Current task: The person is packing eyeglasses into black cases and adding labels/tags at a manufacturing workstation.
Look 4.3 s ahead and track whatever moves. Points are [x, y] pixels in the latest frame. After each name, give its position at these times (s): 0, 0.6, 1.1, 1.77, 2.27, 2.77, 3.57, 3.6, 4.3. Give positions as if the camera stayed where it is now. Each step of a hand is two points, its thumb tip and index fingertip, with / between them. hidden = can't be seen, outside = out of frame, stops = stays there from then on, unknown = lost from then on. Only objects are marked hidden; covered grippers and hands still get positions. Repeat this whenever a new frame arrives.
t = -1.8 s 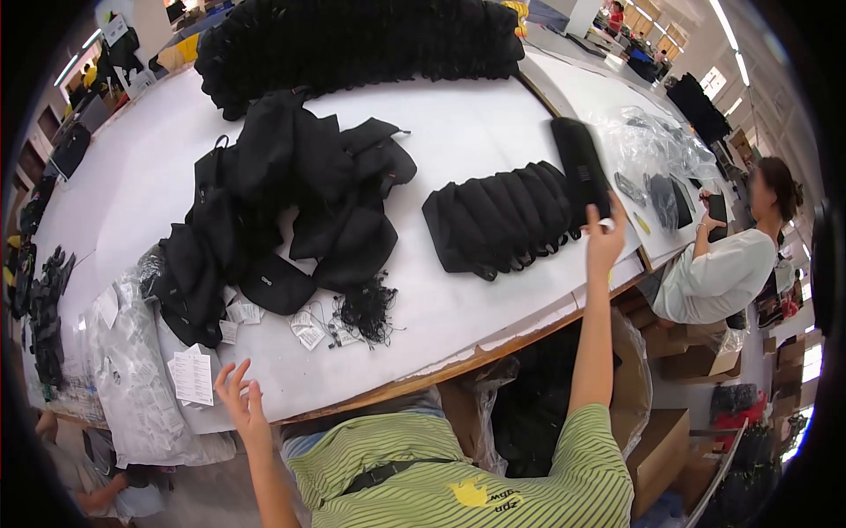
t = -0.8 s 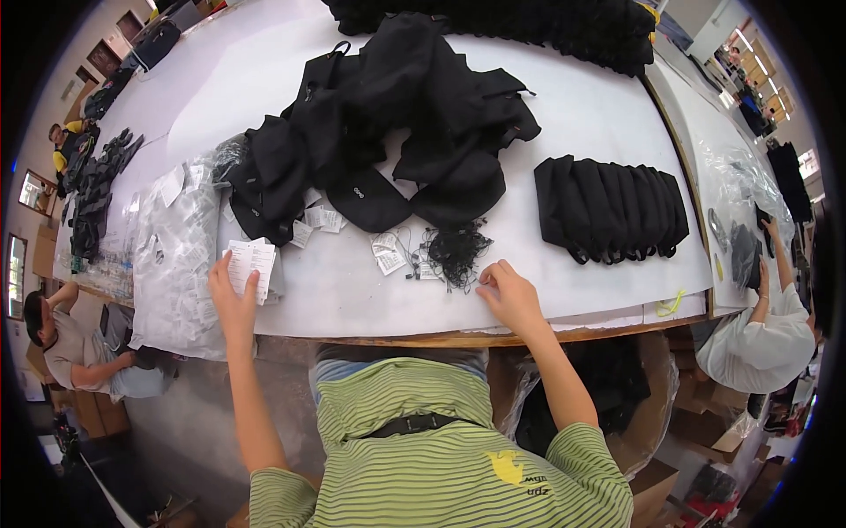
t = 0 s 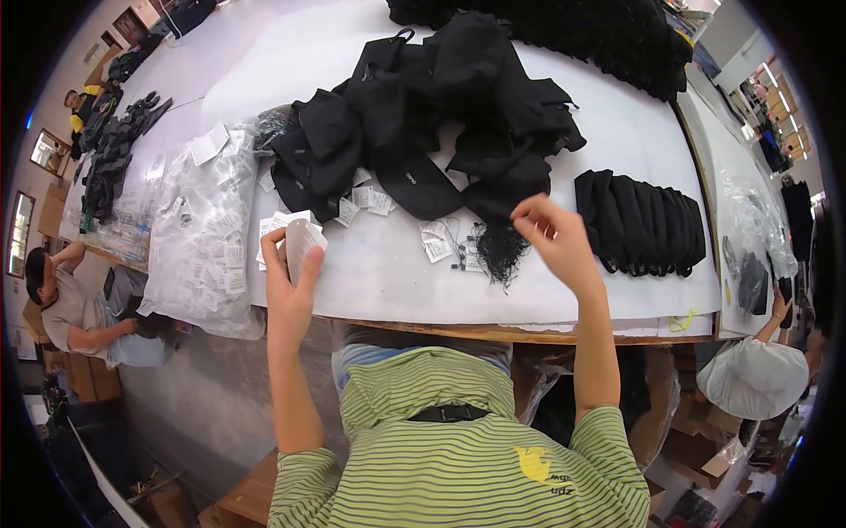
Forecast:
black and white hang tag: [303, 246] [362, 274] [392, 285] [431, 301] [428, 311] [442, 344] [530, 240] [532, 239] [511, 234]
thin black tag string: hidden [506, 285] [533, 210] [461, 289] [458, 290] [459, 315] [555, 228] [556, 228] [517, 228]
left hand: [320, 246]/[292, 230] [396, 285]/[363, 251] [416, 292]/[405, 270] [446, 302]/[436, 290] [446, 308]/[442, 295] [453, 315]/[453, 315] [338, 188]/[346, 149] [340, 185]/[349, 147] [369, 182]/[353, 182]
right hand: [523, 225]/[521, 221] [511, 290]/[511, 285] [556, 197]/[556, 197] [463, 295]/[469, 287] [464, 295]/[469, 288] [466, 319]/[470, 310] [546, 231]/[549, 231] [556, 228]/[558, 228] [520, 235]/[521, 231]

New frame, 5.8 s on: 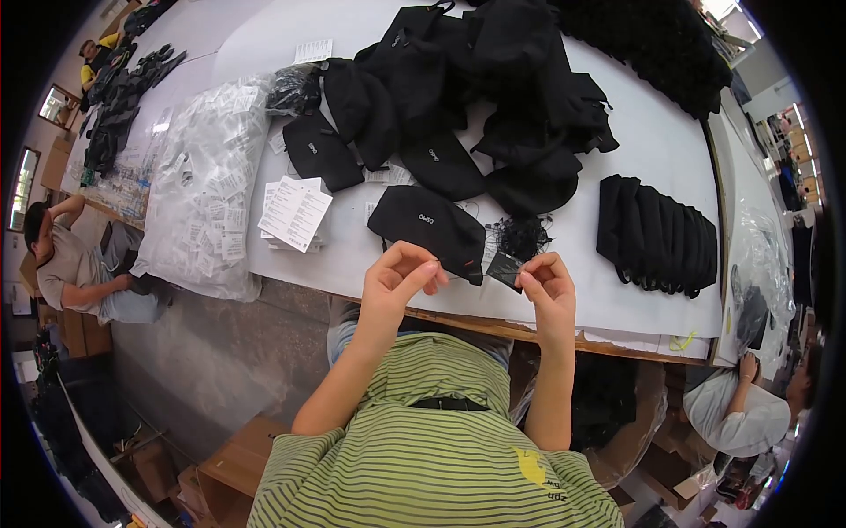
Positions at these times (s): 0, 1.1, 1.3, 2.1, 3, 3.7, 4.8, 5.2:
black zip pouch: [427, 228] [427, 228] [427, 228] [427, 228] [427, 228] [427, 228] [427, 228] [412, 242]
black and white hang tag: [504, 268] [499, 280] [500, 286] [477, 328] [463, 337] [480, 303] [471, 319] hidden
thin black tag string: [476, 276] [518, 274] [527, 274] [491, 289] [467, 296] [483, 295] [465, 314] hidden
left hand: [435, 265]/[434, 261] [490, 295]/[487, 290] [488, 297]/[485, 294] [471, 298]/[467, 295] [459, 309]/[455, 307] [463, 304]/[459, 303] [463, 333]/[458, 326] [473, 376]/[465, 367]
right hand: [521, 274]/[529, 269] [535, 265]/[538, 258] [548, 262]/[550, 258] [507, 285]/[510, 285] [472, 302]/[466, 303] [497, 296]/[504, 280] [473, 312]/[467, 303] [432, 288]/[433, 259]

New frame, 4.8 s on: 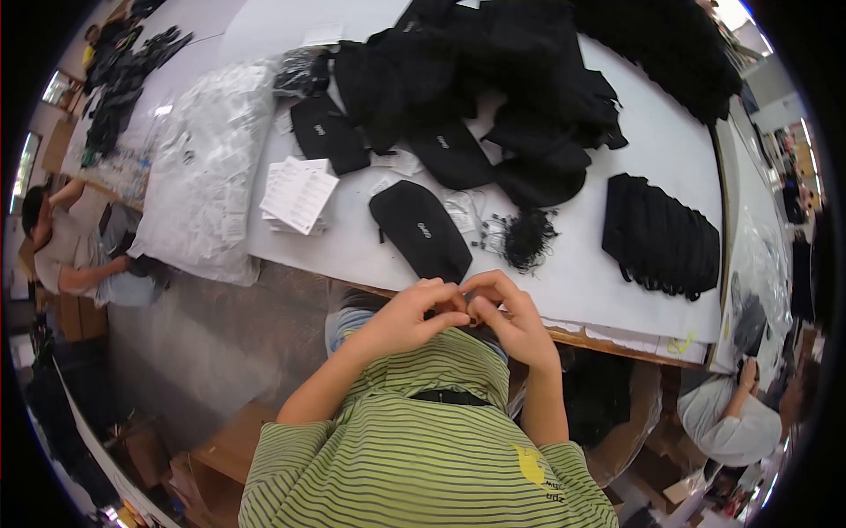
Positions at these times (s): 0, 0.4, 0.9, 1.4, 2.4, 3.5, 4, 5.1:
black zip pouch: [420, 231] [418, 229] [428, 225] [441, 269] [403, 307] [469, 367] [469, 381] [455, 367]
black and white hang tag: [473, 310] hidden hidden hidden [560, 303] hidden hidden hidden
thin black tag string: [468, 305] hidden hidden hidden [515, 279] hidden hidden hidden
left hand: [465, 324]/[460, 317] [472, 368]/[465, 359] [462, 345]/[463, 327] [427, 280]/[435, 265] [390, 311]/[379, 297] [453, 361]/[456, 343] [447, 380]/[443, 369] [391, 198]/[385, 181]
right hand: [476, 304]/[471, 293] [433, 278]/[436, 248] [449, 265]/[456, 249] [486, 274]/[488, 266] [585, 300]/[559, 261] [484, 332]/[497, 334] [487, 345]/[498, 351] [482, 391]/[495, 380]

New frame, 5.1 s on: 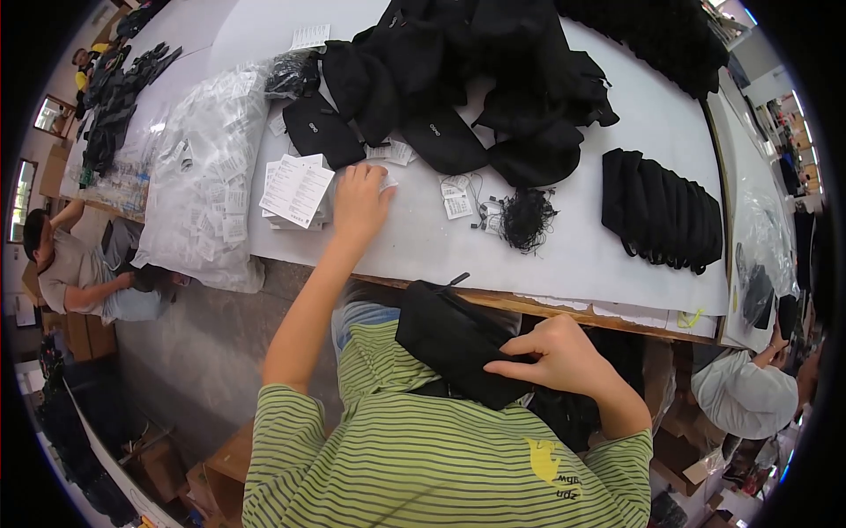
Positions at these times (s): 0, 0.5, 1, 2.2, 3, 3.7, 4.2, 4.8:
black zip pouch: [463, 343] [469, 275] [446, 235] [448, 245] [529, 266] [735, 223] [711, 236] [720, 229]
left hand: [390, 188]/[383, 172] [467, 241]/[471, 203] [454, 241]/[450, 218] [418, 218]/[428, 217] [444, 259]/[450, 234] [397, 242]/[412, 259] [415, 250]/[426, 268] [266, 190]/[236, 178]
right hand: [493, 371]/[506, 359] [497, 312]/[514, 308] [535, 273]/[519, 275] [488, 319]/[486, 312] [530, 282]/[532, 252] [734, 256]/[741, 247] [710, 253]/[716, 247] [560, 222]/[563, 212]

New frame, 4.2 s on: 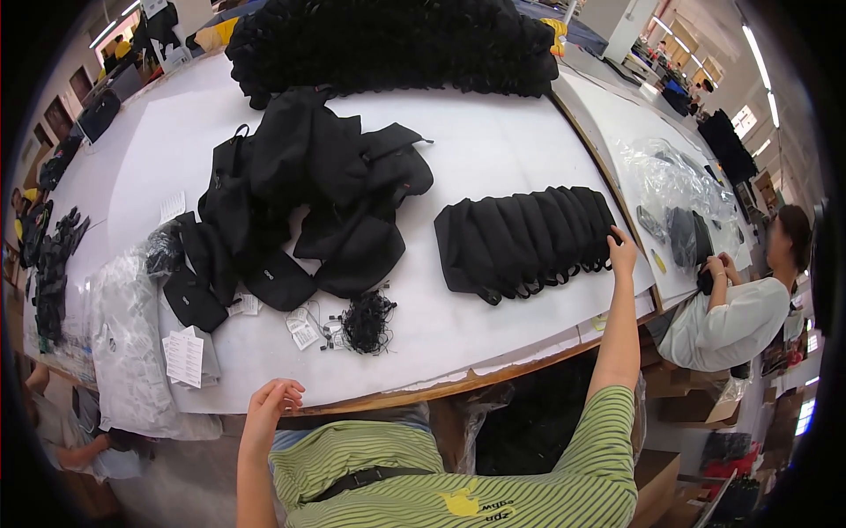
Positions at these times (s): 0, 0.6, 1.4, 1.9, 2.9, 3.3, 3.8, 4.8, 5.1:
black and white hang tag: [185, 356] [185, 356] [169, 355] [205, 385] [302, 391] [294, 395] [297, 397] [314, 428] [309, 409]
thin black tag string: hidden [398, 299] [448, 319] [450, 315] [330, 392] [322, 393] [328, 394] [318, 403] [315, 394]
left hand: [281, 383]/[296, 394] [174, 356]/[151, 350] [166, 364]/[160, 361] [224, 396]/[209, 373] [325, 396]/[312, 379] [323, 400]/[304, 382] [321, 401]/[304, 384] [311, 407]/[316, 405] [305, 394]/[309, 393]
right hand: [608, 236]/[613, 225] [406, 307]/[405, 297] [479, 311]/[475, 310] [482, 325]/[487, 321] [334, 392]/[329, 346] [324, 392]/[321, 351] [332, 394]/[335, 391] [322, 408]/[324, 402] [325, 407]/[329, 410]

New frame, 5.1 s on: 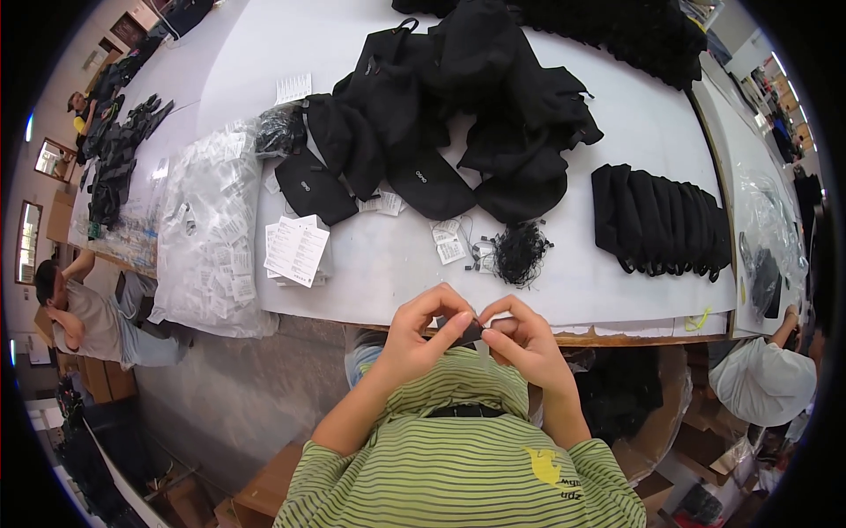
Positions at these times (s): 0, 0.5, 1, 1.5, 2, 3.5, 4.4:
black zip pouch: [478, 42] [476, 32] [450, 47] [434, 223] [426, 220] [421, 244] [421, 244]
black and white hang tag: [469, 335] [469, 329] [487, 329] [491, 334] [497, 323] hidden [485, 291]
thin black tag string: [477, 319] [484, 342] [500, 311] [502, 314] [507, 312] [467, 294] [480, 322]
left hand: [467, 318]/[468, 318] [468, 94]/[472, 40] [431, 60]/[406, 34] [419, 210]/[418, 179] [466, 277]/[473, 272] [424, 298]/[428, 295] [469, 323]/[470, 324]
right hand: [486, 336]/[485, 339] [483, 342]/[482, 340] [501, 329]/[500, 328] [505, 329]/[504, 328] [511, 325]/[508, 325] [506, 293]/[511, 283] [505, 303]/[494, 298]

